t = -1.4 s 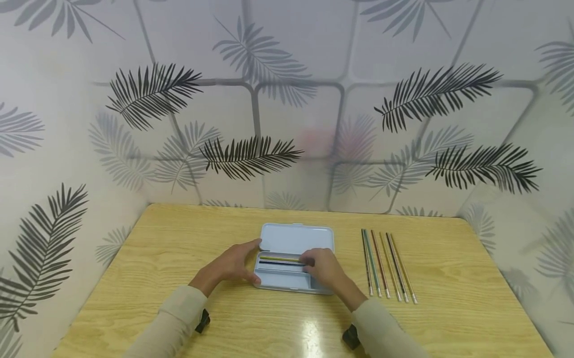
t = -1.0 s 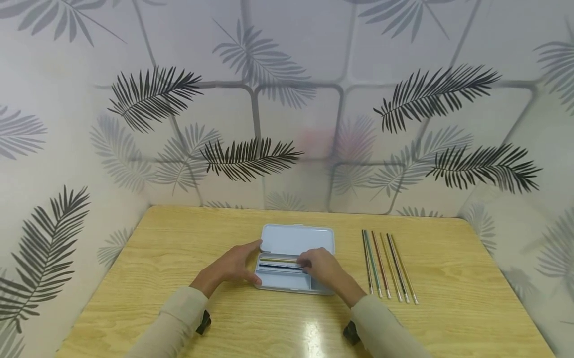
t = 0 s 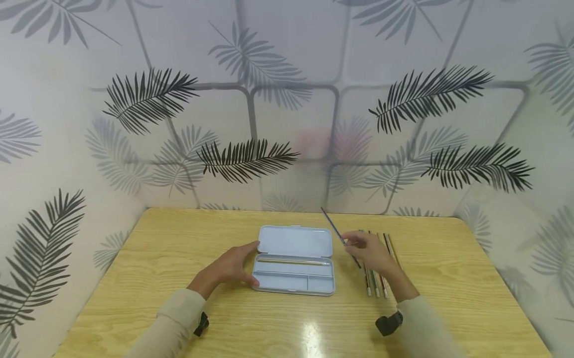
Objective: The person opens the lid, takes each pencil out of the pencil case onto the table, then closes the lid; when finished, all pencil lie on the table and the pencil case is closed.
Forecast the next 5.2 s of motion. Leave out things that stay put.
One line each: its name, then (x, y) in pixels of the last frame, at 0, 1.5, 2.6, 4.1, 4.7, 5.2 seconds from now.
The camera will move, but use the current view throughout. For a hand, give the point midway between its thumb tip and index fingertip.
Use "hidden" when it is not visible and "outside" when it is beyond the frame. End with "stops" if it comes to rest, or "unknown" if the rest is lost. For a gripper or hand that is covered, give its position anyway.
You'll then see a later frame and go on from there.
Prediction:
dark blue pencil: (341, 238) (410, 269) stops
yellow pencil: (293, 262) (293, 262) (293, 262) (289, 256) (337, 235) (383, 227)
right hand: (340, 237) (404, 261) (309, 255) (301, 254) (334, 233) (376, 233)

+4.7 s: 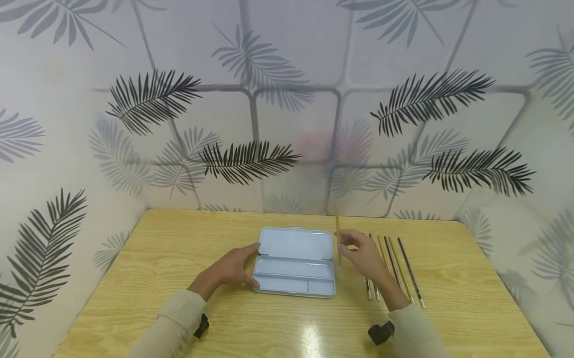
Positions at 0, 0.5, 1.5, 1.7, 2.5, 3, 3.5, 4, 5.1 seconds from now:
yellow pencil: (338, 237) (384, 229) (421, 270) stops
dark green pencil: hidden hidden hidden hidden hidden hidden (288, 275) (288, 273) (348, 246)
right hand: (335, 236) (377, 235) (413, 260) (414, 262) (352, 248) (310, 263) (298, 268) (298, 269) (345, 243)

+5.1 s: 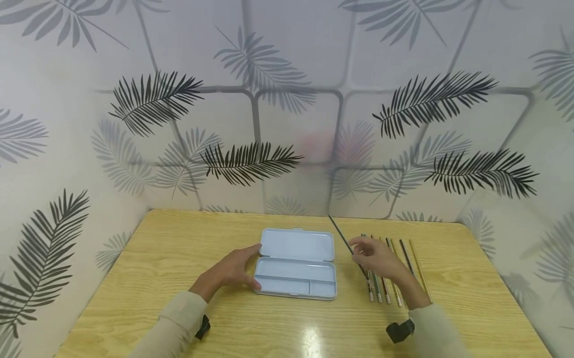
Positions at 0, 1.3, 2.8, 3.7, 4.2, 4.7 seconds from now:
dark green pencil: (350, 248) (429, 274) stops
light blue pencil case: (297, 265) (297, 265) (297, 264) (299, 266) (297, 278) (296, 279)
right hand: (347, 245) (419, 263) (325, 225) (327, 231) (319, 257) (317, 271)

